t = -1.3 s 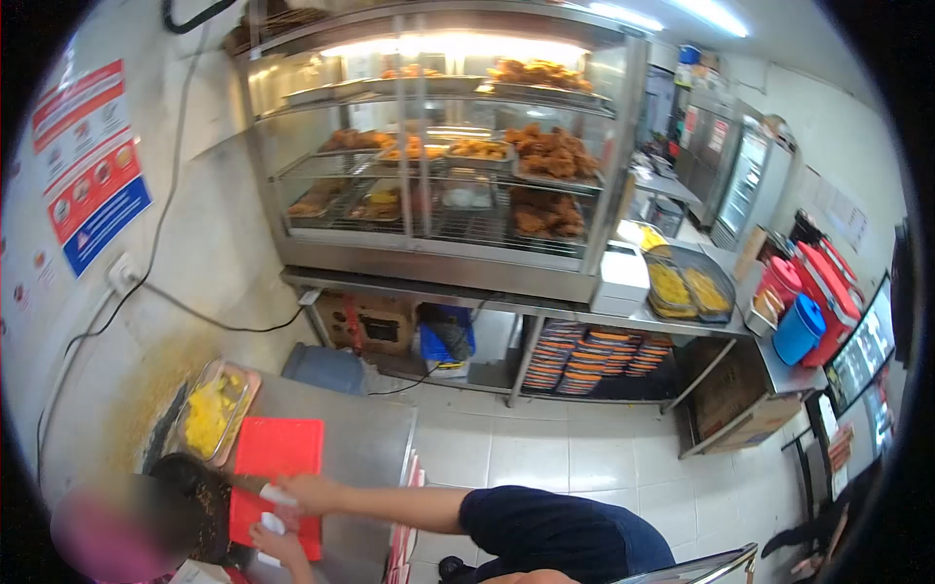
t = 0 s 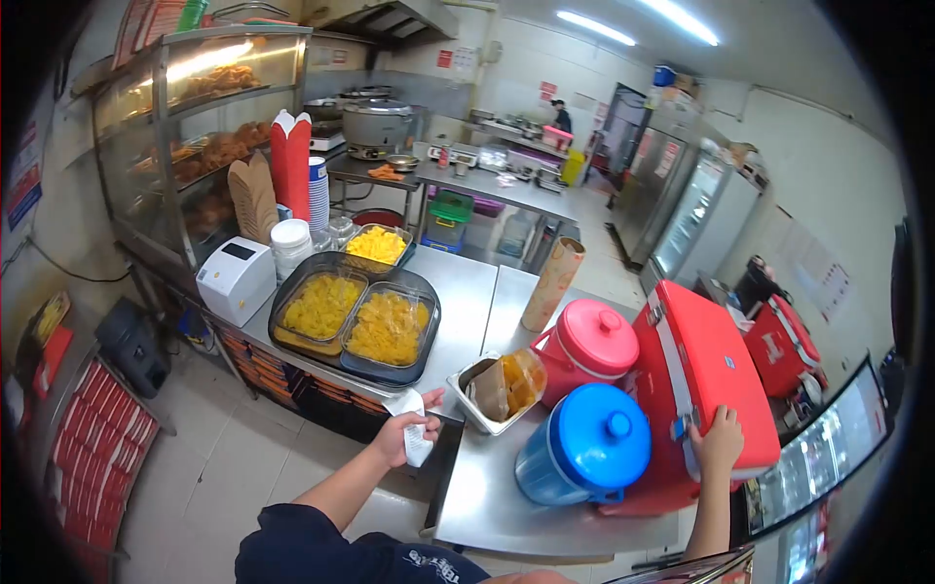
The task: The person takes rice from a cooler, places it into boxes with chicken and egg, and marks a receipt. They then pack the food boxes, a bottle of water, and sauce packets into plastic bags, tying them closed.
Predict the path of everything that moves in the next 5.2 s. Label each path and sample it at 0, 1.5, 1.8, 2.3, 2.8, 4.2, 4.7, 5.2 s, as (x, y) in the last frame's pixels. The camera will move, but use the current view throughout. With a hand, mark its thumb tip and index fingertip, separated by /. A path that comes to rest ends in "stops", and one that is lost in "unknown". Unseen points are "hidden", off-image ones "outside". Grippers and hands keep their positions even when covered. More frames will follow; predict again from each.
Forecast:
white paper receipt: (411, 426) (655, 444) (666, 444) (682, 446) hidden hidden hidden hidden
red cooler lid with white underside: (716, 372) (795, 377) (790, 380) (801, 376) (812, 373) hidden hidden hidden
wrapped white rice ball: hidden (635, 471) (651, 468) (666, 474) (662, 468) hidden hidden hidden
wrapped white rice ball: hidden (665, 471) (665, 471) hidden hidden (90, 534) hidden hidden
left hand: (423, 417)/(444, 390) (638, 460)/(630, 449) (666, 465)/(655, 453) (683, 473)/(671, 453) (674, 477)/(666, 465) unknown
right hand: (695, 427)/(725, 398) (866, 384)/(858, 371) (836, 398)/(826, 384) (796, 420)/(788, 405) (859, 403)/(866, 381) unknown

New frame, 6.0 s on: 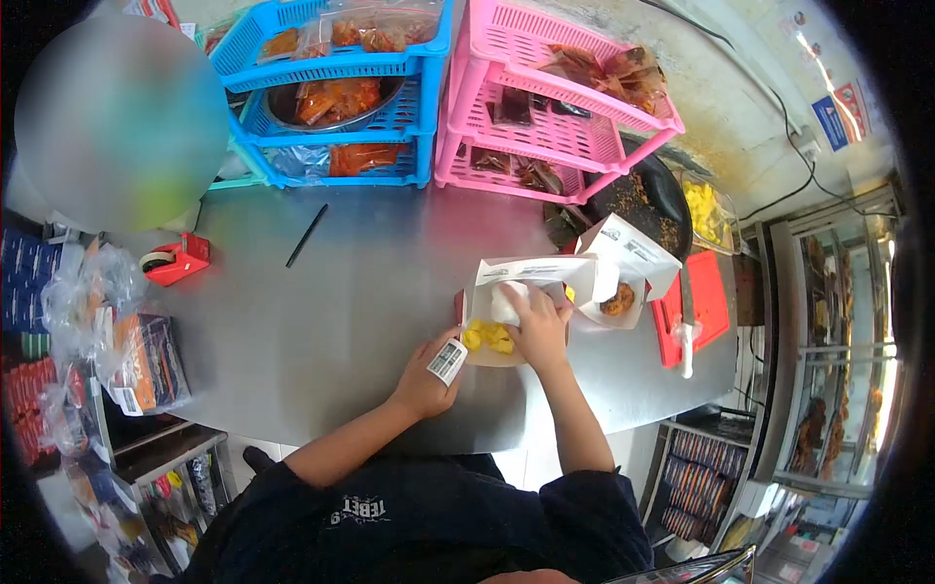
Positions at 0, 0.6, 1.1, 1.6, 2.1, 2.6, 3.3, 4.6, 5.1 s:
white paper receipt: (447, 361) (380, 367) (271, 336) (259, 331) (258, 330) (273, 329) (252, 336) stops
wrapped white rice ball: (508, 302) (458, 322) stops
red and white food box: (519, 311) (497, 314) (461, 319) (461, 319) (461, 319) (461, 319) (461, 319) (455, 330) (426, 338)
black pen: (307, 235) (307, 235) (301, 239) (309, 341) (309, 361) (283, 345) (227, 352) stops
left hand: (457, 369)/(463, 348) (392, 370)/(391, 335) (289, 362)/(261, 327) (293, 372)/(264, 330) (291, 370)/(264, 330) (298, 373)/(269, 330) (367, 365)/(335, 331) (392, 296)/(392, 287) (391, 345)/(381, 328)
right hand: (511, 322)/(511, 286) (510, 310)/(502, 294) (327, 235)/(320, 228) (295, 342)/(295, 338) (296, 358)/(297, 355) (380, 360)/(386, 347) (549, 214)/(552, 199) (627, 68)/(637, 48) (452, 233)/(453, 194)

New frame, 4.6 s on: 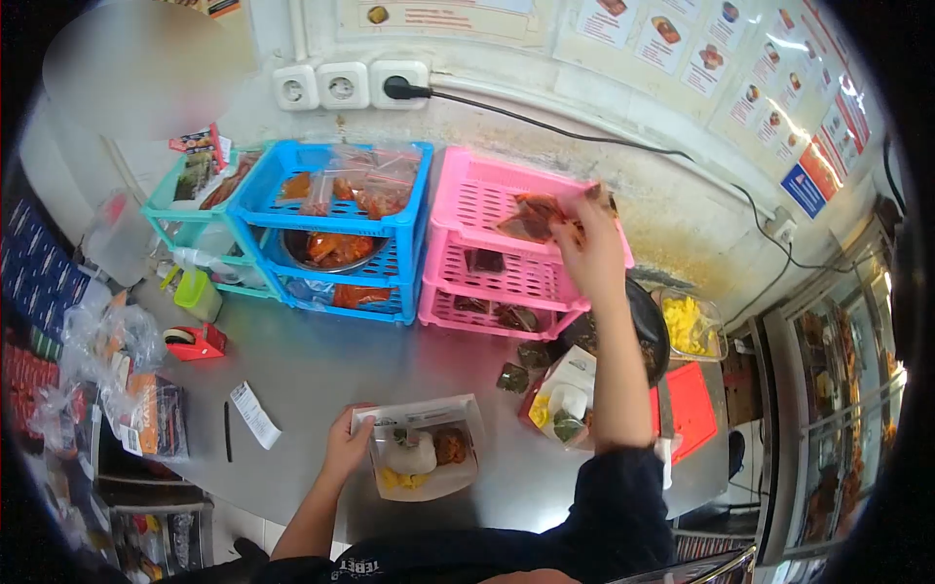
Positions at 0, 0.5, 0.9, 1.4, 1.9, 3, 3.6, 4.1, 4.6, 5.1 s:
red and white food box: (422, 448) (400, 447) (395, 448) (397, 443) (422, 445) (434, 470) (434, 470) (361, 449) (340, 424) (340, 424)
red and white food box: (567, 397) (567, 397) (567, 397) (567, 397) (567, 397) (567, 397) (567, 397) (590, 394) (541, 484) (525, 479)
bunch of reddish-brown sauce packets: (535, 219) hidden hidden hidden (473, 432) hidden hidden hidden hidden hidden
left hand: (369, 415)/(372, 407) (365, 454)/(358, 439) (363, 467)/(357, 453) (362, 469)/(356, 455) (342, 455)/(347, 451) (396, 475)/(378, 464) (403, 447)/(400, 436) (342, 426)/(339, 410) (511, 489)/(523, 465) (506, 474)/(502, 456)
right hand: (560, 222)/(569, 201) (404, 375)/(408, 344) (376, 434)/(375, 404) (389, 450)/(385, 421) (413, 470)/(412, 441) (473, 474)/(483, 456) (476, 445)/(481, 431) (565, 342)/(585, 339) (591, 538)/(591, 533) (581, 512)/(602, 492)

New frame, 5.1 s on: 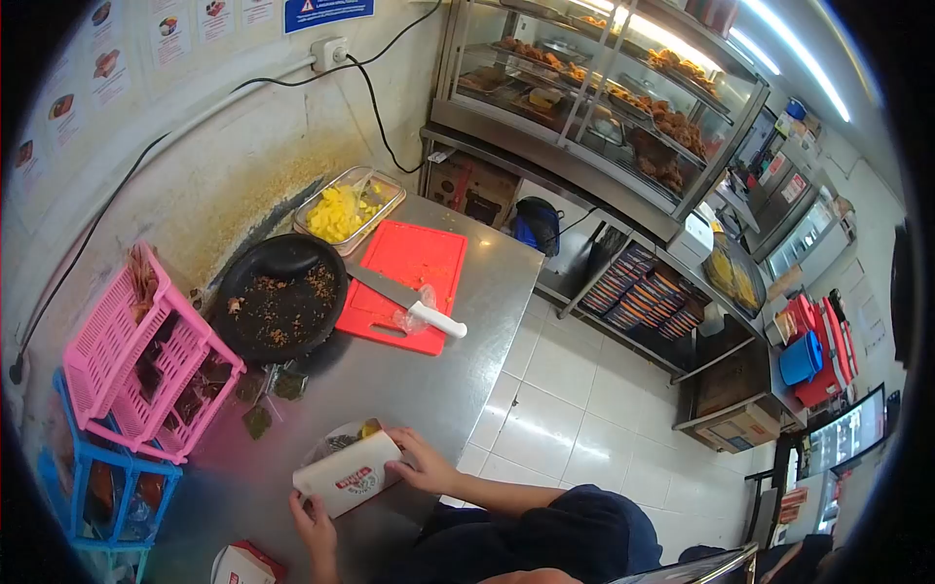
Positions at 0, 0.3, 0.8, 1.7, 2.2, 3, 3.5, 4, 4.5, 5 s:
red and white food box: (349, 470) (355, 464) (341, 506) hidden hidden hidden hidden (225, 579) stops
left hand: (320, 492)/(307, 482) (309, 473)/(285, 454) (291, 506)/(276, 498) unknown
right hand: (390, 457)/(384, 424) (386, 441)/(380, 414) (365, 529)/(304, 503) unknown

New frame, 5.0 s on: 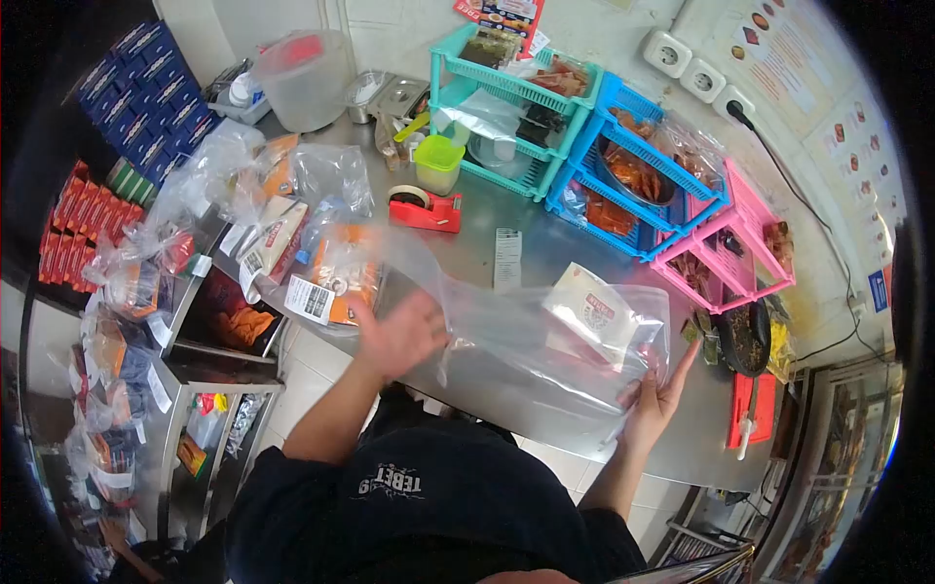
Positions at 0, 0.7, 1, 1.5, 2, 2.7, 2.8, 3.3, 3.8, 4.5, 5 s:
clear plastic bag: (533, 350) (510, 380) (497, 368) (423, 366) (516, 332) (433, 275) (375, 222) (275, 213) (297, 204) (354, 189) (494, 349)
thin clear plastic gloves: (479, 117) (479, 117) (479, 117) (479, 117) (479, 117) (479, 117) (479, 117) (478, 115) (469, 119) (556, 92) hidden
left hand: (399, 296)/(450, 292) (482, 392)/(471, 381) (483, 422)/(473, 389) (385, 301)/(382, 293) (427, 340)/(430, 290) (298, 301)/(304, 304) (248, 237)/(263, 232) (202, 198)/(210, 173) (233, 187)/(234, 163) (320, 156)/(337, 131) (395, 341)/(464, 297)
right hand: (652, 366)/(697, 341) (477, 397)/(474, 394) (464, 397)/(462, 399) (473, 416)/(480, 402) (597, 318)/(582, 322) (572, 304)/(567, 268) (523, 257)/(511, 233) (506, 110)/(504, 111) (486, 120)/(482, 111) (581, 102)/(591, 95) (552, 349)/(547, 341)

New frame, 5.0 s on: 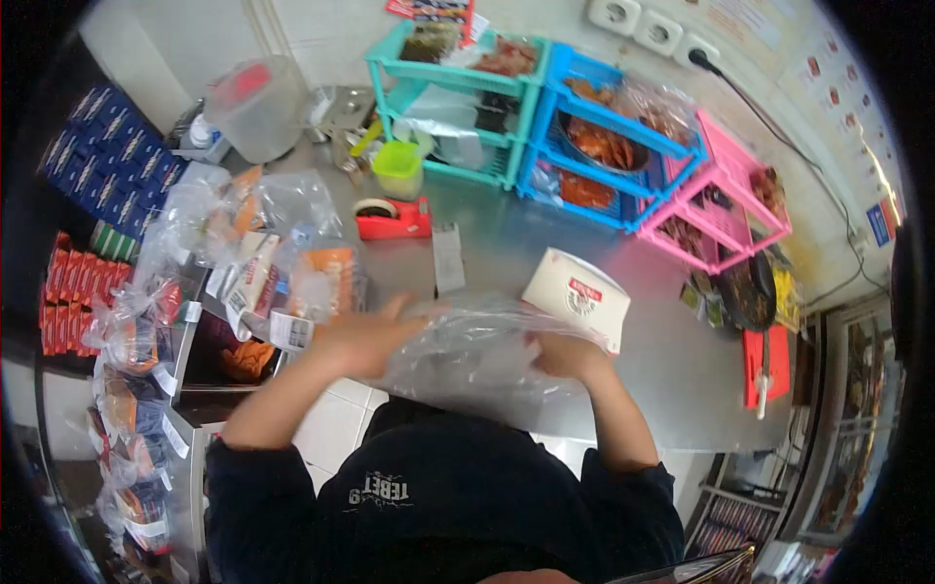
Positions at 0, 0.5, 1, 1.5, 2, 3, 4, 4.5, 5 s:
red and white food box: (542, 325) (542, 325) (542, 325) (542, 325) (572, 312) (448, 373) (490, 378) (472, 391) (472, 391)
red and white food box: (577, 298) (568, 299) (600, 309) (436, 377) (463, 353) hidden hidden hidden hidden
clear plastic bag: (475, 355) (489, 375) (457, 366) (446, 363) (458, 351) (458, 366) (479, 380) (475, 347) (458, 402)
left hand: (372, 363)/(433, 308) (425, 408)/(444, 344) (401, 403)/(395, 333) (389, 381)/(371, 319) (370, 378)/(396, 357) (391, 368)/(427, 320) (382, 391)/(388, 281) (462, 341)/(447, 303) (477, 405)/(499, 364)
right hand: (538, 344)/(532, 336) (569, 324)/(574, 245) (605, 342)/(626, 249) (453, 400)/(415, 366) (553, 332)/(561, 265) (449, 400)/(417, 350) (579, 430)/(579, 421) (477, 357)/(504, 301) (436, 434)/(415, 416)

